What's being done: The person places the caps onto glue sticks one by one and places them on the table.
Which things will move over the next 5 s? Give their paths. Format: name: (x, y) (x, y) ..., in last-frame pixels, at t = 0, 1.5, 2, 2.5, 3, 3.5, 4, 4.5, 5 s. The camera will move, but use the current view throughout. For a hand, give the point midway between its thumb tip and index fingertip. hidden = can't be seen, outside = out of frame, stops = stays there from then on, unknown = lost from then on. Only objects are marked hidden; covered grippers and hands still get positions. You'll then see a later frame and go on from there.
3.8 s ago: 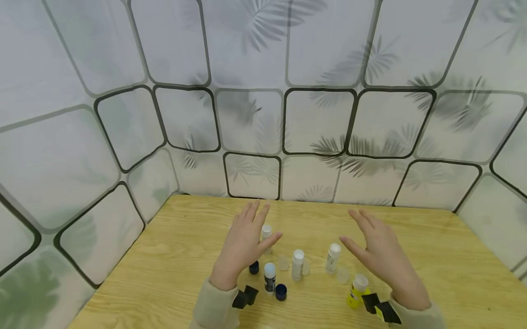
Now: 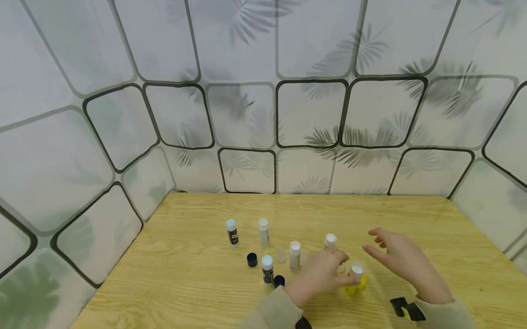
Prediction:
yellow glue stick: (354, 278) (352, 277) (347, 257) (332, 240) (321, 233) stops
left hand: (353, 271) (353, 277) (349, 259) (335, 240) (326, 233) (323, 232) stops
right hand: (362, 240) (362, 240) (362, 241) (360, 242) (352, 257) (352, 275) (354, 281) stops

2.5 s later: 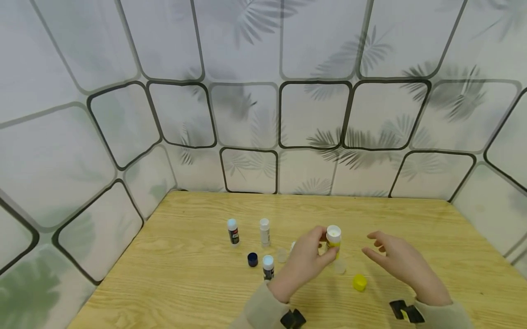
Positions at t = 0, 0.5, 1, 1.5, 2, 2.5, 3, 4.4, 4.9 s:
yellow glue stick: (333, 241) (323, 234) (323, 233) (322, 233) (322, 233) stops
yellow cap: (360, 282) (360, 282) (360, 282) (358, 281) (356, 282) (357, 282) (358, 271) (344, 215) (336, 216)
left hand: (336, 241) (328, 234) (325, 232) stops
right hand: (361, 244) (353, 258) (353, 276) (355, 283) (356, 286) (357, 285) (356, 274) (344, 211) (342, 216)

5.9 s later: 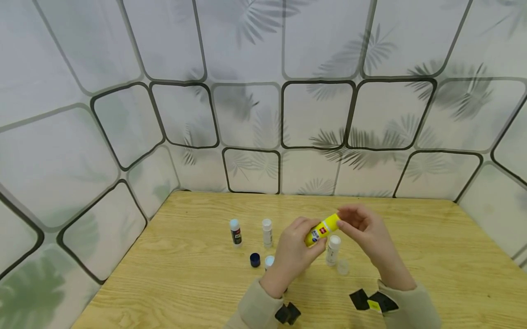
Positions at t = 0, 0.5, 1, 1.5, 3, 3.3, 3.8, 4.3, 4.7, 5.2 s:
yellow glue stick: (320, 232) (321, 233) (320, 234) (321, 232) (332, 230) (340, 227) (358, 220) (366, 218) (375, 221) (379, 228)
yellow cap: (333, 222) (334, 225) (333, 227) (333, 224) (342, 213) (350, 211) (370, 204) (376, 204) (384, 209) (387, 216)
left hand: (323, 231) (325, 232) (325, 234) (326, 232) (332, 239) (331, 239) (331, 238) (330, 240) (332, 244) (332, 244)
right hand: (337, 215) (336, 219) (335, 223) (334, 220) (338, 216) (348, 213) (366, 206) (374, 207) (381, 210) (385, 215)

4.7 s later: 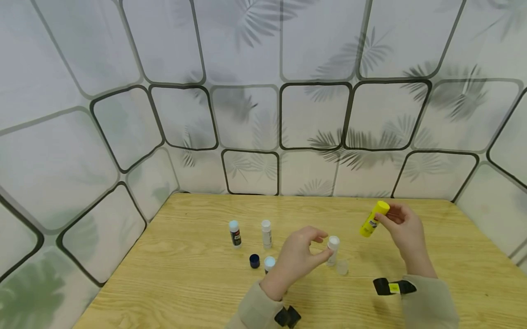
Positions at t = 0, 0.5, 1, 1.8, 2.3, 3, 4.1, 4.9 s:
yellow glue stick: (373, 220) (377, 227) (377, 232) stops
yellow cap: (382, 208) (384, 216) (383, 220) (380, 222) (380, 222) (380, 221) hidden (380, 221)
right hand: (379, 209) (383, 215) (382, 219) (378, 222) (379, 221) (379, 219) (363, 212) (333, 233)

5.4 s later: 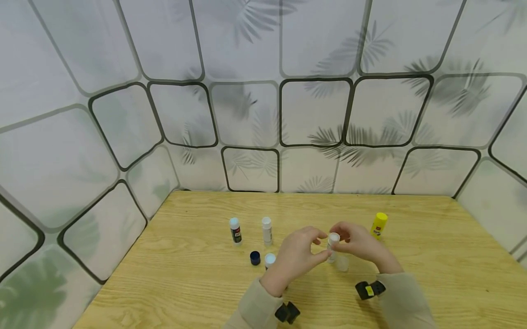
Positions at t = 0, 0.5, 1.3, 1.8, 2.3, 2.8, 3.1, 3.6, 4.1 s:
white glue stick: (333, 247) (332, 246) (335, 238) (337, 233) (331, 231) stops
left hand: (329, 244) (329, 244) (329, 244) (327, 242) (325, 234) stops
right hand: (329, 239) (329, 242) (336, 234) (340, 229) (337, 227) (336, 226) stops

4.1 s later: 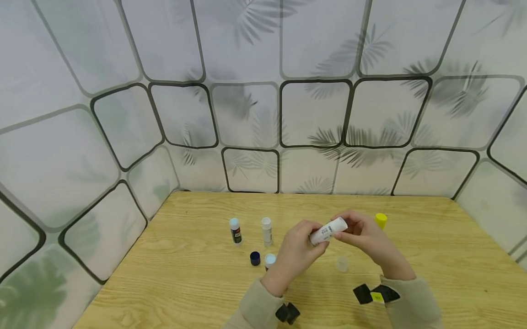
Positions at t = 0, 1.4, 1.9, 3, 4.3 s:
clear cap: (342, 264) (342, 264) (342, 264) (341, 262) (342, 243)
right hand: (332, 228) (342, 230) (337, 248) (339, 265) (336, 245)

